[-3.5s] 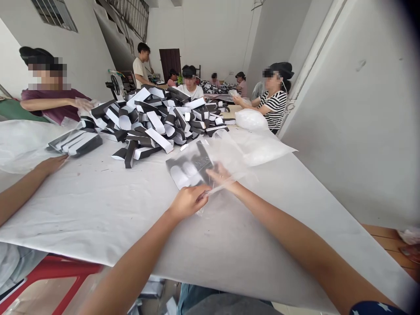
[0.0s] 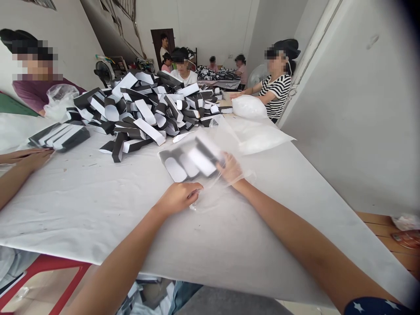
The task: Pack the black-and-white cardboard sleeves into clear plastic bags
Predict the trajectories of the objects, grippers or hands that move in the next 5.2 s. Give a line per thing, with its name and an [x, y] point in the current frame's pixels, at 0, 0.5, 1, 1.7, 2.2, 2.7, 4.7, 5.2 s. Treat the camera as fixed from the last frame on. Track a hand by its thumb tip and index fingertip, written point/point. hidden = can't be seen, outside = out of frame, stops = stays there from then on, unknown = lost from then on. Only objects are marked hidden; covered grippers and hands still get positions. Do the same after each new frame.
left hand: [195, 192]/[201, 192] [196, 193]/[201, 193] [195, 192]/[201, 192] [194, 194]/[202, 194] [188, 184]/[194, 183] [194, 191]/[200, 192] [198, 190]/[204, 189] [200, 194]/[205, 193]
right hand: [218, 163]/[220, 152] [216, 161]/[213, 152] [207, 169]/[212, 169] [207, 172]/[204, 173] [200, 180]/[199, 181] [175, 155]/[170, 163] unknown

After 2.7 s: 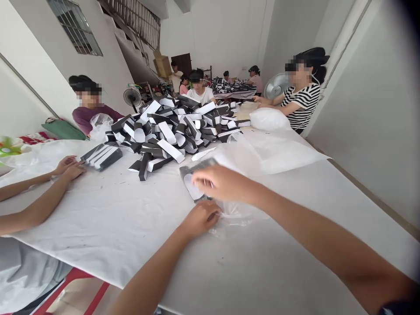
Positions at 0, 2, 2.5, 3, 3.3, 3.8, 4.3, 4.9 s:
clear plastic bag: [215, 188] [217, 187] [217, 184] [218, 182] [218, 182] [216, 183] [210, 190] [207, 193]

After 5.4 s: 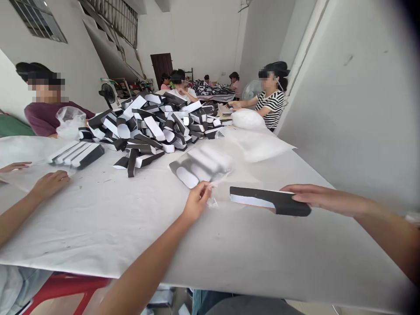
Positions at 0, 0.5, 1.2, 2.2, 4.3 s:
black-and-white cardboard sleeve: [269, 200] [230, 182] [195, 166] stops
left hand: [211, 187]/[212, 192] [218, 199]/[220, 199] [218, 203]/[221, 203] stops

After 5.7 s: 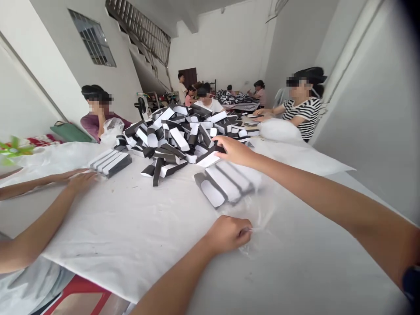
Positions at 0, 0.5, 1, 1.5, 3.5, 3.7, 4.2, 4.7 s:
clear plastic bag: [231, 192] [237, 190] [238, 189] [237, 189] [231, 183] stops
black-and-white cardboard sleeve: [209, 157] [256, 193] [267, 201] [266, 204] [216, 179] stops
left hand: [246, 232]/[249, 234] [247, 229]/[248, 233] [249, 232]/[249, 236] [250, 232]/[250, 236] [237, 217]/[242, 216] [240, 220]/[245, 220] [239, 219]/[244, 219] [238, 214]/[243, 209]
right hand: [216, 153]/[212, 141] [275, 163]/[265, 153] [255, 215]/[253, 205] [303, 210]/[294, 197] [221, 198]/[220, 183] [220, 196]/[218, 182] [227, 183]/[227, 174] [228, 195]/[223, 179]

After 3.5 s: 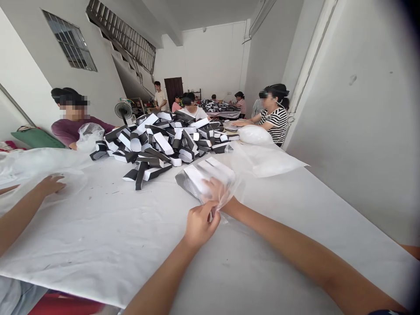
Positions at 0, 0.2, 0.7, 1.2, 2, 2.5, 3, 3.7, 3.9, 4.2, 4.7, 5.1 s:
clear plastic bag: [210, 181] [209, 183] [208, 184] [209, 182] [206, 184] [213, 180] [220, 179] [217, 178] [219, 177] [217, 176] [222, 178] [221, 178]
black-and-white cardboard sleeve: [220, 168] [220, 168] hidden hidden hidden hidden hidden [230, 165] [232, 165] [232, 163] [238, 167] [240, 170]
black-and-white cardboard sleeve: [212, 171] [212, 171] hidden hidden hidden hidden hidden [221, 168] [223, 168] [222, 166] [228, 169] [229, 173]
black-and-white cardboard sleeve: [197, 179] [195, 180] [198, 179] [198, 181] [188, 190] [197, 179] [206, 174] [200, 177] [200, 176] [201, 173] [205, 175] [206, 178]
left hand: [214, 210]/[219, 209] [217, 213]/[221, 213] [216, 212]/[221, 212] [215, 208]/[220, 203] [218, 213]/[223, 212] [218, 213]/[223, 212] [209, 198]/[199, 185] [208, 200]/[203, 189] [209, 202]/[205, 191] [209, 200]/[208, 188] [210, 210]/[217, 201] [204, 202]/[199, 194]
right hand: [201, 197]/[201, 183] [201, 195]/[199, 183] [207, 183]/[207, 175] [208, 194]/[204, 179] [202, 199]/[193, 185] [204, 192]/[203, 176] [211, 182]/[213, 171] [207, 185]/[206, 183] unknown

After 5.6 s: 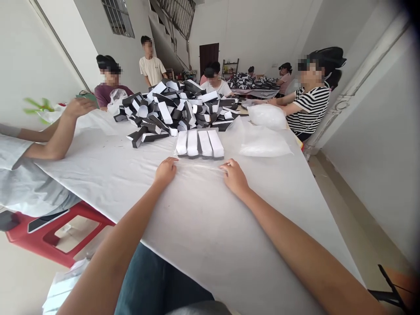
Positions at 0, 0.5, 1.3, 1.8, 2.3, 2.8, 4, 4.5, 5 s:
clear plastic bag: [199, 151] [199, 151] [198, 152] [197, 153] [196, 154] [198, 154] [196, 156] stops
left hand: [173, 166]/[179, 160] [168, 176]/[177, 168] [192, 173]/[199, 167] [188, 178]/[196, 170] [172, 180]/[180, 171] [163, 175]/[165, 164] [168, 172]/[173, 177] [168, 174]/[171, 176] [172, 184]/[181, 176]
right hand: [227, 172]/[218, 168] [234, 178]/[220, 171] [206, 171]/[199, 169] [206, 175]/[199, 168] [218, 183]/[212, 172] [241, 175]/[240, 164] [225, 171]/[224, 179] [227, 173]/[226, 174] [215, 181]/[209, 174]

